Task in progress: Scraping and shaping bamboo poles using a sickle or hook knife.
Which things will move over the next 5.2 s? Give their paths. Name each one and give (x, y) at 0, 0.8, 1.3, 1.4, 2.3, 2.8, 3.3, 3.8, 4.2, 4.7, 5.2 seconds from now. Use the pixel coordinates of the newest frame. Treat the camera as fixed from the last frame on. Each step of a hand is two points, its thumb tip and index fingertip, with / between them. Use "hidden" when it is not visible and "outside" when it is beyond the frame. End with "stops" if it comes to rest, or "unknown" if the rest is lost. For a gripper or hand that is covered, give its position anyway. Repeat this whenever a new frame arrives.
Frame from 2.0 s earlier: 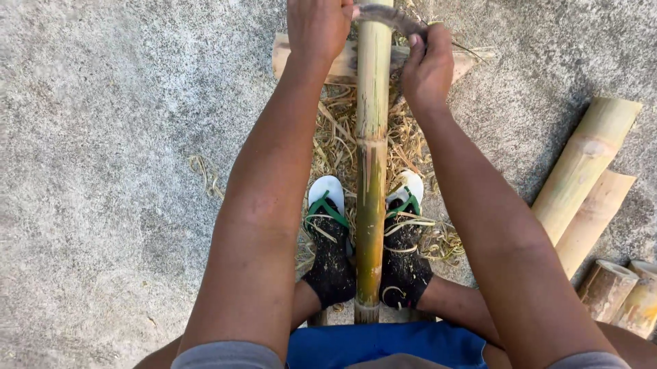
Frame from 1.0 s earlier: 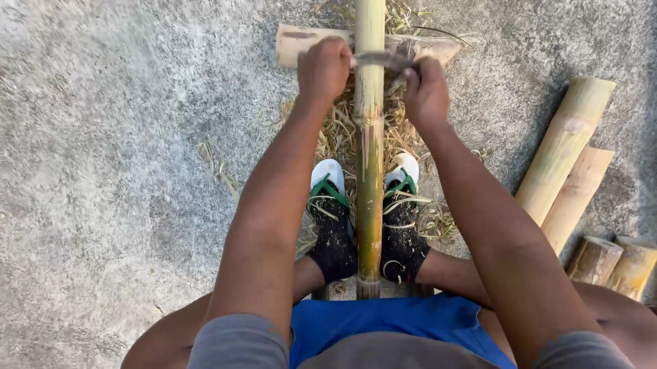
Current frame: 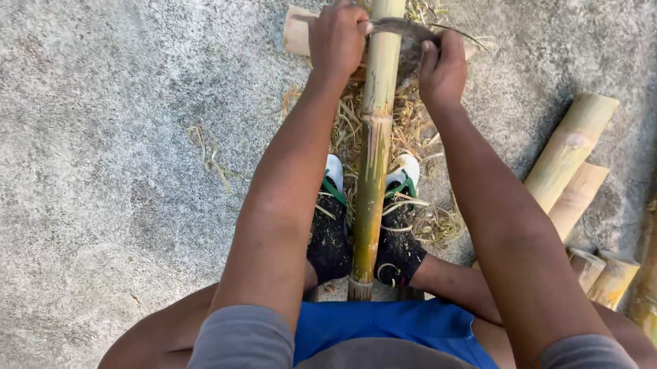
curved sickle: (407, 28) (395, 94) (393, 128) (397, 106) (394, 78) (397, 83) (396, 151) (396, 63) (390, 155) (393, 130) (388, 118)
left hand: (368, 22)/(364, 24) (353, 91)/(354, 93) (344, 124)/(346, 132) (351, 110)/(350, 118) (357, 71)/(354, 75) (367, 68)/(359, 74) (356, 142)/(355, 150) (358, 57)/(353, 61) (352, 153)/(350, 159) (351, 133)/(352, 137) (348, 119)/(344, 123)
right hand: (429, 39)/(434, 48) (417, 101)/(418, 109) (411, 131)/(415, 135) (415, 118)/(419, 122) (405, 93)/(410, 97) (410, 99)/(412, 107) (408, 156)/(412, 159) (413, 74)/(415, 81) (404, 166)/(404, 169) (411, 134)/(413, 139) (403, 123)/(409, 130)

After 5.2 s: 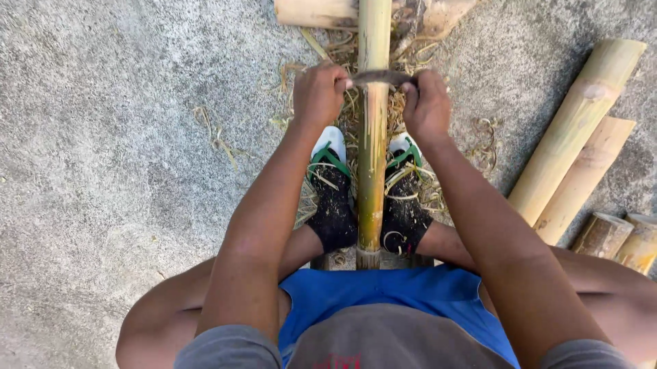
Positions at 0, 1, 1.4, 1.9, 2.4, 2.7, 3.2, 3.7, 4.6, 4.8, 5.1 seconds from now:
curved sickle: (390, 77) (389, 38) (386, 27) (391, 13) (394, 93) (393, 84) (387, 66) (386, 94) (387, 42) (386, 36) (388, 88)
left hand: (348, 81)/(345, 86) (394, 161)/(349, 128) (375, 113)/(343, 84) (353, 15)/(345, 19) (355, 80)/(353, 83) (352, 68)/(354, 74) (366, 34)/(351, 57) (356, 42)/(351, 73) (356, 27)/(350, 36) (356, 36)/(349, 44) (359, 82)/(350, 88)
right hand: (407, 81)/(414, 88) (409, 61)/(414, 69) (409, 35)/(415, 37) (410, 21)/(414, 26) (409, 95)/(415, 100) (412, 87)/(417, 94) (399, 73)/(411, 81) (399, 88)/(406, 103) (403, 46)/(416, 57) (404, 46)/(416, 58) (406, 93)/(415, 102)

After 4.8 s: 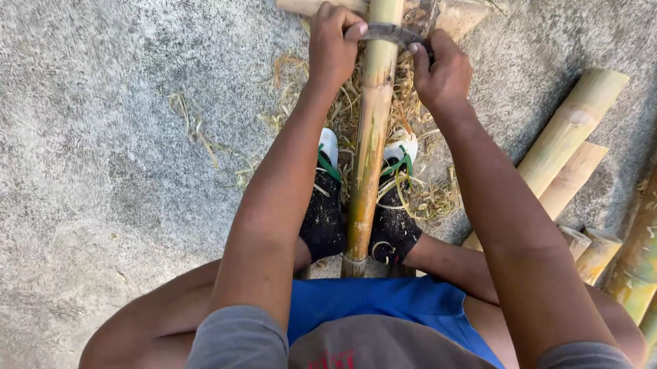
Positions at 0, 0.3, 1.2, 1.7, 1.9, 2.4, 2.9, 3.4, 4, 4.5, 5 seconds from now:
curved sickle: (396, 34) (393, 89) (388, 93) (378, 164) (380, 207) (394, 88) (398, 77) (404, 57) (396, 77) (397, 83) (392, 140)
left hand: (364, 29)/(356, 36) (362, 78)/(352, 83) (356, 78)/(350, 87) (348, 155)/(342, 162) (350, 196)/(346, 199) (365, 78)/(359, 81) (368, 67)/(361, 71) (371, 46)/(365, 50) (364, 62)/(364, 66) (368, 66)/(365, 69) (359, 131)/(358, 138)
right hand: (415, 47)/(424, 61) (411, 97)/(418, 106) (407, 99)/(414, 109) (394, 173)/(401, 183) (394, 212)/(402, 213) (411, 97)/(419, 103) (413, 89)/(419, 99) (419, 67)/(425, 77) (410, 87)/(417, 97) (409, 91)/(414, 101) (409, 149)/(412, 159)

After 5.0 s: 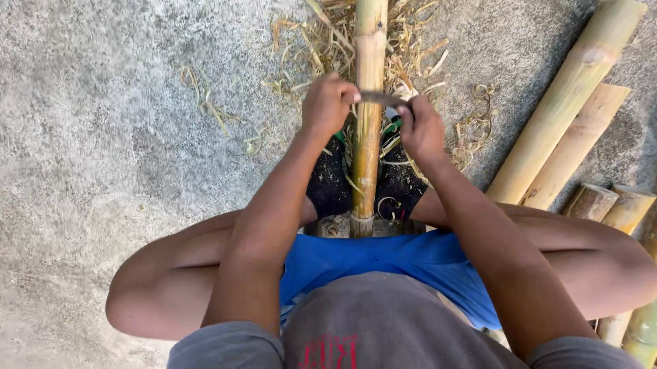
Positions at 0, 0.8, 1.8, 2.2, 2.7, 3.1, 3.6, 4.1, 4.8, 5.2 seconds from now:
curved sickle: (387, 99) (389, 78) (378, 59) (377, 121) (386, 112) (372, 66) (377, 43) outside (379, 18) (378, 44)
long bamboo pole: (370, 64) (370, 64) (370, 64) (370, 64) (370, 64) (362, 79) (362, 61) stops
left hand: (354, 94)/(353, 101) (357, 75)/(354, 79) (347, 53)/(347, 56) (346, 117)/(346, 121) (355, 115)/(353, 113) (384, 141)/(341, 116) (352, 72)/(336, 63) outside (336, 34)/(339, 38) (340, 39)/(340, 45)
right hand: (404, 106)/(408, 117) (405, 86)/(412, 94) (396, 69)/(406, 75) (395, 128)/(405, 133) (406, 124)/(414, 126) (393, 85)/(398, 94) (402, 58)/(404, 69) outside (399, 25)/(407, 41) (399, 45)/(403, 63)

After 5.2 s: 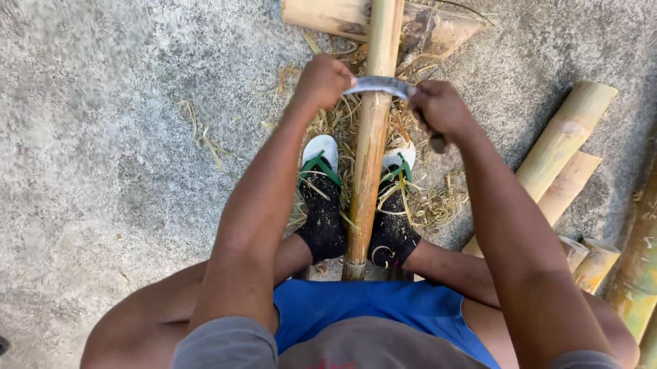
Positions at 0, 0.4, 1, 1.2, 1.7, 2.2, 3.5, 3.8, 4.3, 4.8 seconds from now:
curved sickle: (391, 85) (387, 39) (383, 57) (377, 118) (395, 54) (399, 51) (384, 89) (390, 55) (391, 78) (418, 52)
left hand: (353, 76)/(352, 81) (348, 45)/(344, 48) (341, 67)/(345, 70) (340, 120)/(342, 120) (365, 55)/(360, 61) (366, 44)/(363, 44) (347, 78)/(344, 83) (357, 39)/(357, 45) (354, 69)/(351, 71) (382, 41)/(377, 46)
right hand: (412, 90)/(414, 106) (407, 41)/(412, 51) (407, 60)/(413, 76) (393, 111)/(404, 127) (414, 73)/(412, 87) (414, 66)/(416, 78) (399, 98)/(398, 113) (405, 72)/(404, 86) (401, 98)/(403, 105) (439, 62)/(444, 75)

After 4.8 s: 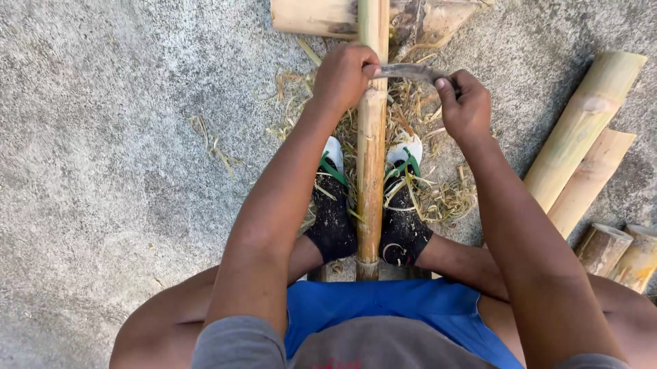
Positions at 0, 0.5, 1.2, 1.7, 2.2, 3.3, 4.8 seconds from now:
curved sickle: (416, 72) (430, 63) (430, 61) (429, 70) (497, 47) (401, 65) (389, 79)
left hand: (378, 64)/(373, 69) (390, 61)/(384, 59) (389, 61)/(384, 60) (390, 68)/(384, 66) (375, 61)/(370, 50) (363, 81)/(348, 65) (363, 82)/(357, 83)
right hand: (439, 79)/(445, 91) (450, 71)/(460, 83) (454, 70)/(462, 80) (454, 76)/(463, 88) (497, 77)/(487, 95) (423, 76)/(427, 89) (406, 88)/(418, 96)

